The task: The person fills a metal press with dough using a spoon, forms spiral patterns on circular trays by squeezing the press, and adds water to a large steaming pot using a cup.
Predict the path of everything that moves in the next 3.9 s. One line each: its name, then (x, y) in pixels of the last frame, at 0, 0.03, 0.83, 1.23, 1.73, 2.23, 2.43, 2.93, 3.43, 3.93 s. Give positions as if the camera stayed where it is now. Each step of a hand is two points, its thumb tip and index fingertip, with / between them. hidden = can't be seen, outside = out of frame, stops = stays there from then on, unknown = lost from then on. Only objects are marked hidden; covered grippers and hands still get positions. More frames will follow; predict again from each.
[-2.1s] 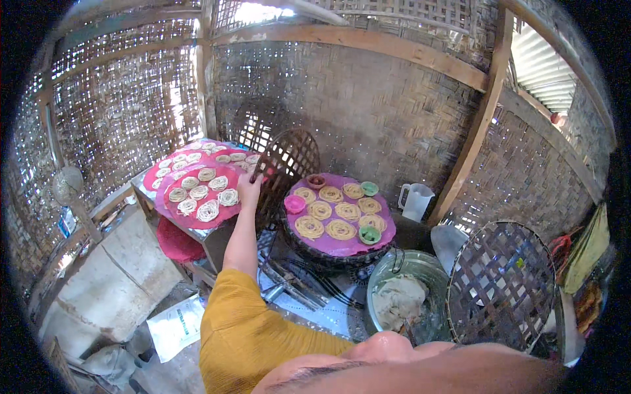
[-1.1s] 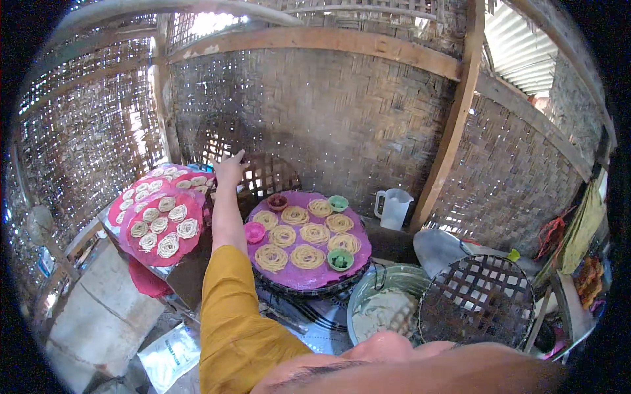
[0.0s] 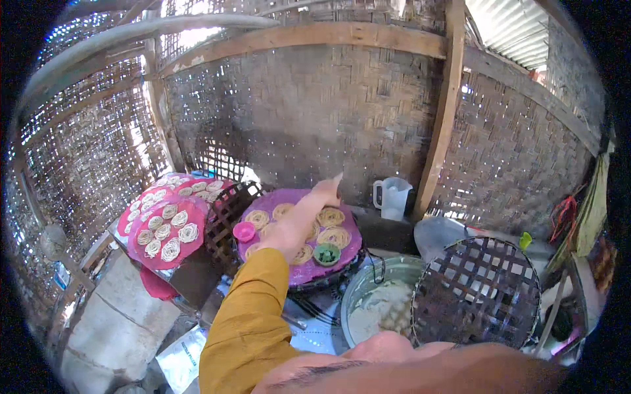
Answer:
woven bamboo tray with pale rim: (476, 298) (477, 302) (468, 291) (456, 296) (443, 299) (444, 293) (447, 300) (447, 295) (438, 287) (421, 281)
small light green cup: hidden hidden (282, 189) (258, 217) (252, 220) (266, 226) (234, 223) hidden hidden hidden
small green cup: (326, 254) (326, 254) hidden hidden (245, 224) (259, 229) hidden hidden hidden hidden
small dark red cup: hidden hidden (285, 211) (268, 213) (251, 216) (235, 251) (230, 263) (220, 289) (217, 294) (217, 294)
left hand: (340, 199)/(340, 169) (342, 197)/(344, 168) (290, 227)/(285, 188) (259, 239)/(249, 204) (245, 232)/(237, 208) (271, 239)/(261, 210) (242, 229)/(228, 214) (230, 288)/(210, 287) (334, 272)/(328, 259) (326, 258)/(321, 256)
right hand: (496, 358)/(514, 343) (496, 361)/(514, 346) (506, 354)/(518, 334) (498, 349)/(509, 325) (495, 349)/(506, 323) (498, 351)/(505, 327) (500, 349)/(505, 327) (498, 340)/(500, 327) (491, 332)/(493, 318) (483, 302)/(482, 288)

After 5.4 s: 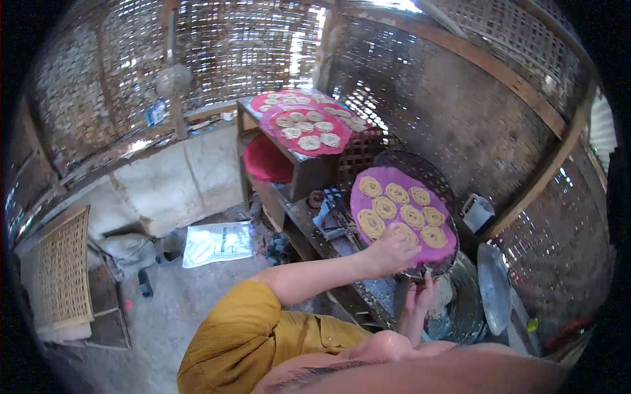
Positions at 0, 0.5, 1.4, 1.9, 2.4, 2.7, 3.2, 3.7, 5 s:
woven bamboo tray with pale rim: (409, 236) (269, 197) (160, 291) (208, 221) (281, 191) (300, 181) (428, 149) (521, 214) (504, 251)
dark woven bamboo tray: (414, 169) (414, 169) (414, 169) (414, 169) (469, 158) (501, 160) (477, 217) (479, 198) (479, 198)
purple mat with ten dough spirals: (402, 214) (239, 199) (71, 274) stops
small yellow cup: hidden hidden hidden hidden hidden (441, 192) (441, 192) (437, 189) (398, 162)
left hand: (407, 265)/(413, 253) (183, 312)/(177, 307) (147, 333)/(155, 318) (160, 260)/(169, 245) (226, 229)/(237, 214) (247, 218)/(255, 203) (380, 136)/(388, 136) (451, 184)/(442, 171) (396, 170)/(400, 155)
right hand: (427, 277)/(435, 270) (318, 222)/(323, 206) (192, 271)/(185, 265) (389, 233)/(397, 218) (450, 204)/(450, 193) (517, 186)/(522, 187) (486, 222)/(493, 222) (532, 255)/(535, 250) (525, 302)/(523, 293)

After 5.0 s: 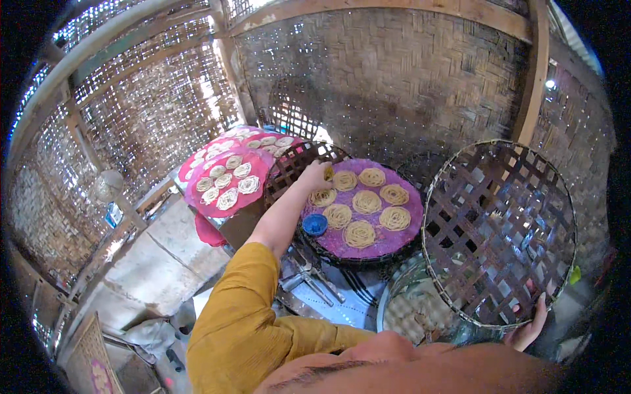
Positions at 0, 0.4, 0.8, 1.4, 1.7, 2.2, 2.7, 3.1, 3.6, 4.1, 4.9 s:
woven bamboo tray with pale rim: (500, 233) (497, 240) (480, 239) (489, 265) (488, 266) (469, 288) (372, 231) (277, 232) (99, 325) (144, 363) (163, 301)
dark woven bamboo tray: hidden hidden hidden hidden hidden hidden (334, 180) hidden hidden hidden (363, 209)
purple mat with eight dough spirals: (361, 208) (361, 208) (361, 208) (361, 208) (360, 208) (359, 203) (354, 223) (252, 235) (95, 318) (94, 349) (94, 349)
small yellow cup: (328, 172) (318, 214) (272, 206) (258, 261) stops
small blue cup: (314, 225) (316, 226) (282, 209) hidden hidden hidden hidden hidden hidden hidden hidden
left hand: (329, 183)/(328, 162) (322, 226)/(329, 198) (287, 222)/(275, 195) (289, 233)/(271, 219) (401, 251)/(397, 230) (405, 224)/(401, 225) (389, 278)/(396, 252) (205, 323)/(192, 314) outside outside (142, 347)/(147, 334)
right hand: (545, 297)/(541, 281) (539, 298)/(538, 283) (542, 293)/(537, 272) (543, 316)/(539, 300) (540, 317)/(538, 300) (519, 328)/(513, 315) (428, 257)/(415, 248) (338, 249)/(327, 238) (103, 304)/(100, 306) (151, 341)/(149, 344) (352, 252)/(349, 239)

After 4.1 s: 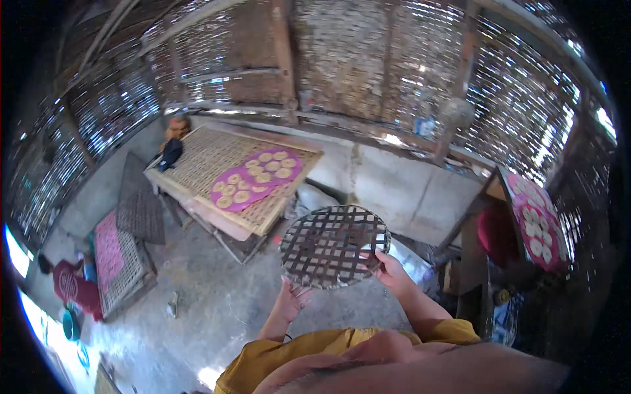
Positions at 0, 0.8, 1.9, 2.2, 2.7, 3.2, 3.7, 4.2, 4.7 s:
woven bamboo tray with pale rim: (335, 246) (449, 250) hidden hidden hidden hidden hidden hidden hidden
small red cup: hidden hidden hidden hidden hidden hidden (594, 301) (574, 300) (513, 293)
left hand: (286, 279)/(301, 280) (389, 253)/(404, 250) (562, 306)/(563, 312) (542, 374)/(560, 354) unknown
right hand: (378, 248)/(369, 245) (538, 359)/(545, 351) unknown

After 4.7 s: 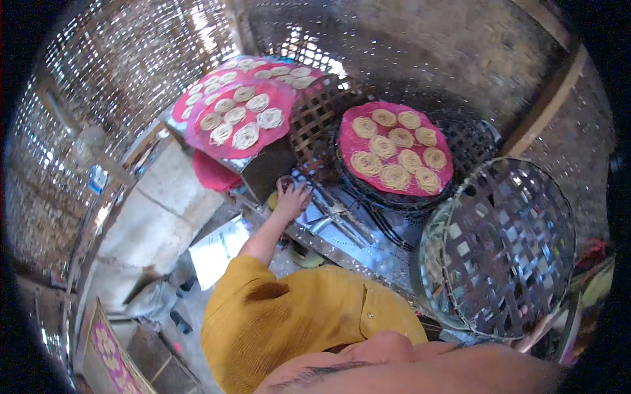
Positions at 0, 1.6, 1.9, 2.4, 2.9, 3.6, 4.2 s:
woven bamboo tray with pale rim: (508, 248) (392, 206) (350, 212) (212, 273) (102, 358) (152, 354) (151, 286)
pink mat with dough spirals: (395, 149) (395, 195) (352, 203) (197, 276) (92, 367) (99, 385) hidden
small red cup: (287, 184) (301, 198) stops
left hand: (302, 211)/(309, 191) (386, 264)/(395, 251) (344, 296)/(351, 265) (233, 346)/(207, 327) outside (166, 393)/(165, 380) (150, 350)/(147, 332)
right hand: (549, 315)/(552, 297) (433, 245)/(426, 235) (410, 255)/(399, 240) (276, 269)/(263, 263) (93, 333)/(94, 332) (165, 323)/(166, 325) (382, 206)/(381, 190)

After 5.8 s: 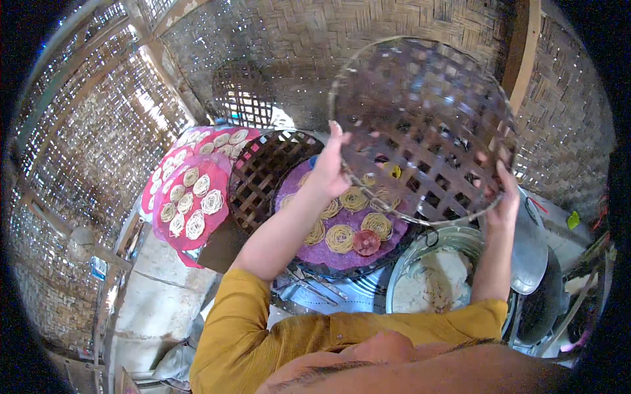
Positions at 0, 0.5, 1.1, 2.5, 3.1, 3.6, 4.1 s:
woven bamboo tray with pale rim: (423, 130) (532, 191) (531, 201) (525, 217) (532, 270) (524, 302) (511, 307)
dark woven bamboo tray: (428, 148) (422, 170) stops
small yellow cup: (392, 171) (392, 172) (392, 175) (377, 241) (299, 210) (245, 215) (269, 278)
small blue cup: (314, 162) (314, 162) (314, 162) hidden hidden (247, 216) hidden
small dark yellow cup: (283, 225) (283, 225) (283, 225) (283, 225) (297, 215) (257, 214) hidden
left hand: (337, 125)/(360, 129) (398, 181)/(396, 150) (394, 187)/(395, 161) (373, 257)/(386, 224) (313, 222)/(304, 188) (264, 220)/(246, 204) (279, 287)/(264, 265)
right hand: (506, 163)/(497, 148) (568, 262)/(570, 245) (566, 272)/(567, 257) (571, 289)/(576, 271) (575, 332)/(581, 309) (556, 354)/(563, 331) (538, 379)/(547, 359)

